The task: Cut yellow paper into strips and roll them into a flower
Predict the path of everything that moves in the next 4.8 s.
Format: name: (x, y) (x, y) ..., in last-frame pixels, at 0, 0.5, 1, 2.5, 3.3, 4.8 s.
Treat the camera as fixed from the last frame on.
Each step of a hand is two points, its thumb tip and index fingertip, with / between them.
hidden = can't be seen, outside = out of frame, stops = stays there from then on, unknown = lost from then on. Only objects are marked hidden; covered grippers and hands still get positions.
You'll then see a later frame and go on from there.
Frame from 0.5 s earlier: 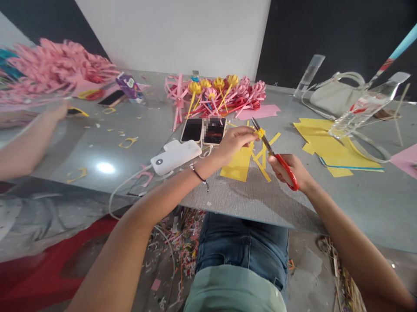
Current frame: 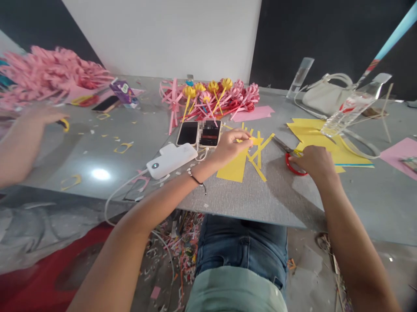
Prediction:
small yellow paper disc: (252, 140) (266, 155) (267, 153) (265, 138) (269, 136) (264, 155)
left hand: (253, 141)/(252, 147) (264, 156)/(262, 161) (267, 151)/(262, 157) (265, 143)/(262, 143) (266, 141)/(263, 143) (227, 108)/(234, 109)
right hand: (289, 156)/(302, 159) (268, 154)/(268, 152) (271, 152)/(270, 144) (269, 144)/(267, 142) (271, 142)/(268, 139) (267, 155)/(263, 158)

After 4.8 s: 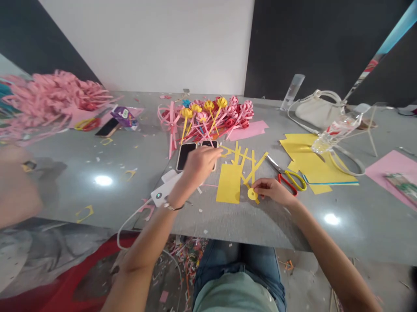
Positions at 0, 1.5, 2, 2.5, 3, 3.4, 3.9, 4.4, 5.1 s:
small yellow paper disc: (252, 194) hidden (252, 190) (253, 189) (251, 179) stops
thin white tape roll: hidden hidden hidden hidden hidden hidden hidden (331, 161) (252, 179)
bunch of yellow paper strips: (246, 162) (249, 167) (250, 163) (250, 159) (251, 150) stops
small yellow paper sheet: (229, 183) (223, 177) (221, 171) stops
left hand: (219, 156)/(225, 153) (221, 190)/(230, 186) (248, 188)/(248, 180) (252, 199)/(255, 190) (250, 186)/(256, 176) (248, 185)/(251, 180) (249, 189)/(253, 181) (249, 188)/(254, 181) (247, 186)/(252, 189)
right hand: (255, 191)/(253, 191) (251, 162)/(250, 163) (254, 184)/(255, 182) (262, 180)/(251, 174) (263, 161)/(254, 155) (302, 159)/(303, 158) unknown

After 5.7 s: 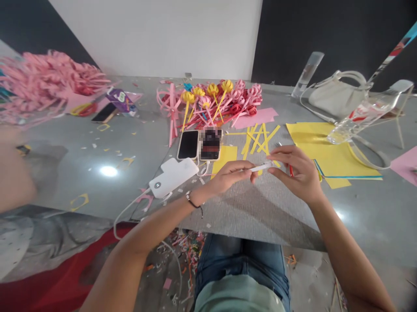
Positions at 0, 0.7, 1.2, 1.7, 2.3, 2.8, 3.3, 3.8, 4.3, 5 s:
red and yellow handled scissors: (291, 168) (291, 168) (291, 168) (283, 169) (275, 169) (267, 176) (267, 176) (266, 177) (271, 172) (266, 175)
thin white tape roll: (260, 167) (252, 162) (246, 164) (237, 162) hidden hidden hidden hidden hidden hidden
left hand: (254, 173)/(258, 180) (255, 171)/(258, 165) (252, 166)/(252, 169) (246, 158)/(244, 159) (243, 154)/(240, 155) (251, 165)/(248, 167) (250, 164)/(248, 166) (250, 164)/(246, 166) (246, 162)/(244, 156) (246, 163)/(243, 155)
right hand: (269, 169)/(266, 159) (266, 170)/(261, 170) (281, 161)/(280, 156) unknown

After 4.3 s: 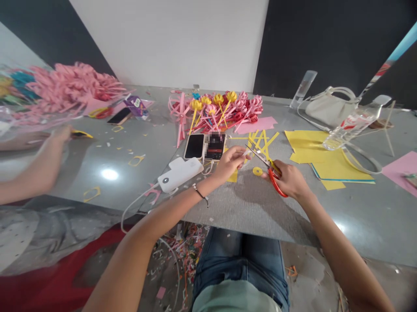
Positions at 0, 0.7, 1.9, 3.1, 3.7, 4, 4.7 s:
left hand: (248, 157)/(246, 153) (247, 159)/(246, 152) (249, 160)/(244, 147) (257, 178)/(262, 161) (254, 175)/(260, 171) (256, 172)/(256, 172) (246, 154)/(244, 155)
right hand: (263, 175)/(277, 175) (261, 176)/(279, 178) (261, 176)/(282, 179) (263, 170)/(268, 168) (265, 173)/(269, 170) unknown

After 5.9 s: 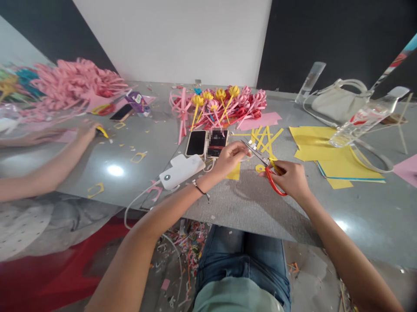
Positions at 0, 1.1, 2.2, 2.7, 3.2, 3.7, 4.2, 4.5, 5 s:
red and yellow handled scissors: (268, 166) (271, 163) (267, 168) (267, 168) (267, 168) (268, 167) (267, 166) (269, 166) (283, 163)
left hand: (248, 151)/(247, 153) (246, 149)/(246, 146) (244, 152)/(247, 143) (246, 150)/(247, 142) (247, 149)/(247, 142) (247, 149)/(247, 142) (246, 149)/(246, 142) (246, 149)/(245, 138) (247, 153)/(249, 153)
right hand: (262, 170)/(273, 174) (264, 172)/(278, 171) (263, 173)/(276, 176) (263, 172)/(282, 177) (263, 171)/(285, 176) (264, 171)/(286, 176) (264, 171)/(286, 176) (265, 170)/(286, 176) (281, 168)/(293, 165)

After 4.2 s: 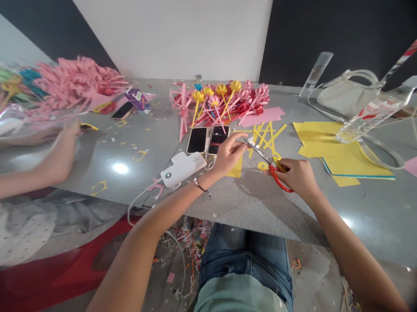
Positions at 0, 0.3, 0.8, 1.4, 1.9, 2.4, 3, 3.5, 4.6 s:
red and yellow handled scissors: (270, 164) (272, 163) (286, 161) (284, 164) (282, 165) (282, 166) (281, 168) (281, 168) (281, 171)
left hand: (248, 146)/(248, 138) (248, 145)/(247, 134) (249, 150)/(251, 150) (262, 147)/(260, 150) (261, 150)/(259, 152) (260, 151)/(259, 144) (263, 155)/(260, 144) (261, 151)/(257, 140) (266, 159)/(265, 137)
right hand: (266, 169)/(290, 174) (268, 167)/(290, 174) (285, 166)/(297, 162) (290, 167)/(295, 162) (287, 168)/(292, 164) (286, 169)/(291, 164) (285, 171)/(289, 166) (286, 171)/(289, 166) (284, 174)/(290, 170)

